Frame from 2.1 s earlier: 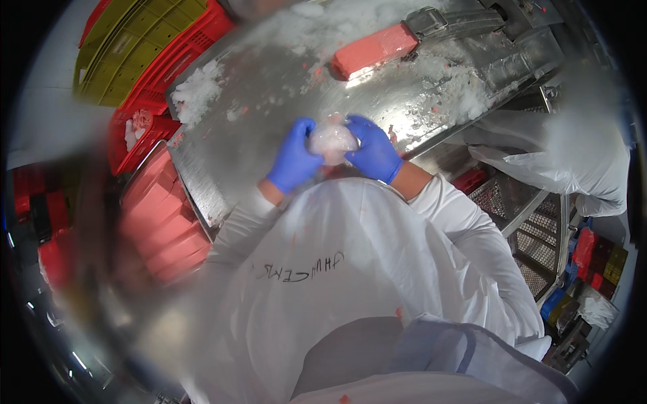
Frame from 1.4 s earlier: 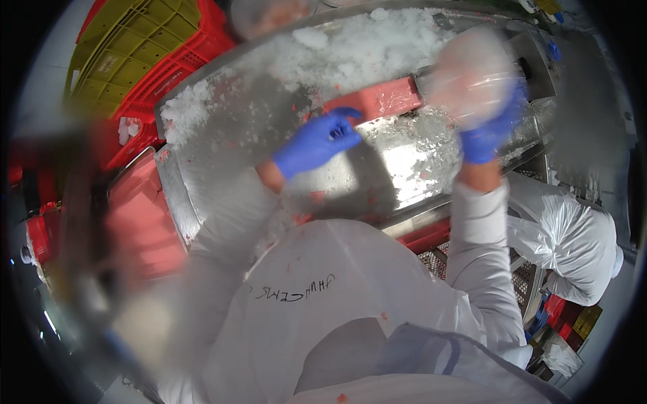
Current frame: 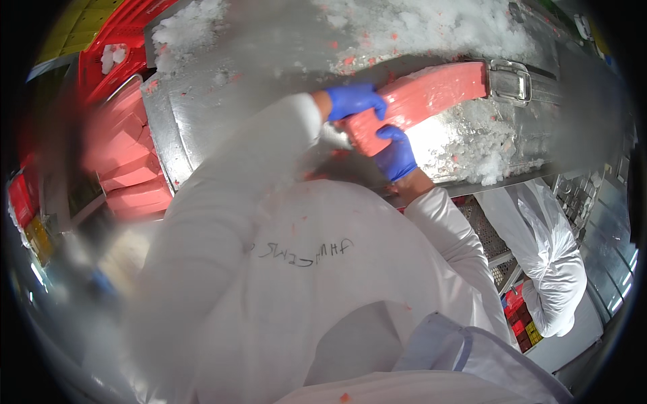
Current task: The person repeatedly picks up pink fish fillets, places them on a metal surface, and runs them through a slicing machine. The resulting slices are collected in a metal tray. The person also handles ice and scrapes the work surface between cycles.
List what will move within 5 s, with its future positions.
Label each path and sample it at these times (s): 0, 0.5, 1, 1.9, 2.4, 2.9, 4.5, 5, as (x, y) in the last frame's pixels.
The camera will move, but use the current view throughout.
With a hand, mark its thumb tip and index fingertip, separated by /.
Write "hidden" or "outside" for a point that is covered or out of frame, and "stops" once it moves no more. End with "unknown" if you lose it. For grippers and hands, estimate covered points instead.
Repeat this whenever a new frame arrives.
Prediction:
long pink block: (417, 98) (316, 109) (290, 113) (289, 121) (273, 62) outside outside outside
clear plastic sleeve: hidden hidden hidden (477, 226) (593, 197) (449, 171) (254, 175) (264, 200)
left hand: (379, 114)/(376, 109) (245, 149)/(240, 114) (247, 146)/(227, 116) (234, 148)/(208, 122) (253, 90)/(219, 62) (239, 11)/outside (220, 163)/(223, 149) (246, 208)/(241, 200)
right hand: (380, 131)/(354, 118) (425, 105)/(435, 95) (405, 114)/(403, 104) (556, 357)/(588, 303) unknown

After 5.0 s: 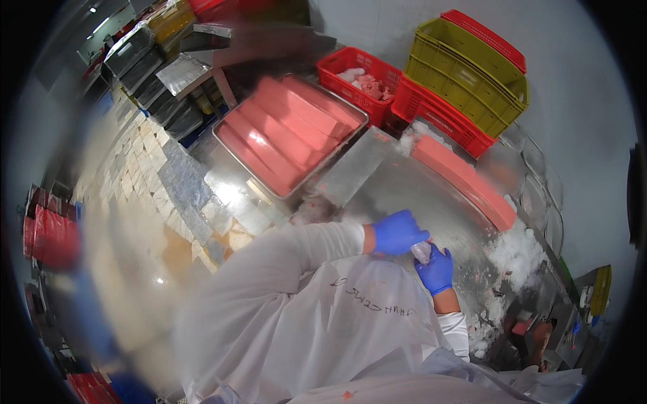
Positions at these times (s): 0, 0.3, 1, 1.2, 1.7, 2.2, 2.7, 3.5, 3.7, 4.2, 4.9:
clear plastic sleeve: (422, 250) (427, 255) (419, 228) (424, 237) (436, 256) (439, 269) (615, 282) hidden hidden hidden hidden
long pink block: (520, 327) (520, 327) (520, 327) (520, 327) (520, 327) (520, 327) (520, 327) (511, 269) (506, 273) (499, 266) (428, 224)
left hand: (412, 244)/(413, 238) (394, 264)/(390, 262) (395, 233)/(410, 222) (422, 232)/(422, 218) (430, 264)/(440, 246) (429, 269)/(427, 262) (457, 278)/(454, 277) (495, 264)/(490, 257) (487, 275)/(479, 270) (479, 272)/(472, 273) (397, 224)/(411, 204)
right hand: (416, 264)/(428, 244) (444, 257)/(446, 252) (434, 266)/(442, 255) (432, 263)/(430, 244) (432, 260)/(444, 246) (440, 279)/(444, 263) (579, 285)/(586, 277) (495, 297)/(489, 290) (483, 285)/(479, 279) (477, 279)/(470, 271) (473, 271)/(472, 269)

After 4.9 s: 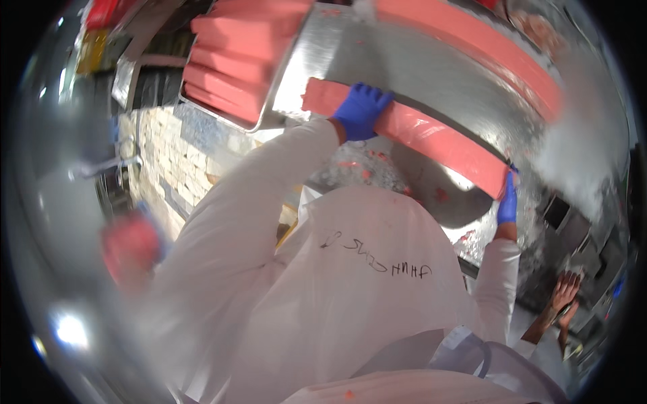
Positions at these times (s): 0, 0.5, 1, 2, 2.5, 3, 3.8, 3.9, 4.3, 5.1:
long pink block: (414, 129) (387, 141) (278, 81) (283, 74) (253, 76) (229, 77) (226, 66) stops
clear plastic sleeve: hidden hidden hidden (329, 92) (299, 98) (269, 101) outside hidden (495, 93) (369, 113)
left hand: (379, 128)/(391, 96) (366, 120)/(381, 98) (342, 126)/(353, 89) (323, 152)/(323, 142) (314, 107)/(278, 84) (291, 97)/(273, 70) (298, 10)/outside (368, 31)/outside (332, 99)/(334, 85) (403, 167)/(422, 155)
right hand: (513, 175)/(513, 168) (482, 197)/(473, 191) (368, 105)/(378, 100) (330, 106)/(332, 69) (301, 115)/(296, 83) (257, 132)/(249, 97) unknown

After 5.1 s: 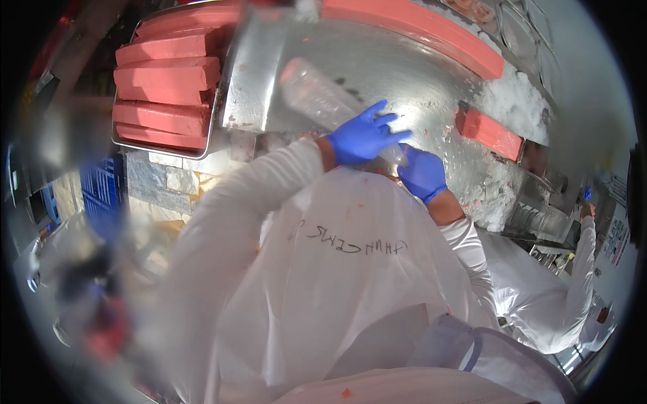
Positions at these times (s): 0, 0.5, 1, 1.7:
clear plastic sleeve: (329, 103) (408, 153) (393, 157) (441, 200)
left hand: (375, 146)/(391, 131) (312, 162)/(319, 150) (348, 122)/(342, 108) (450, 180)/(446, 188)
right hand: (405, 166)/(403, 148) (480, 170)/(480, 159) (445, 202)/(448, 194) (435, 216)/(463, 170)

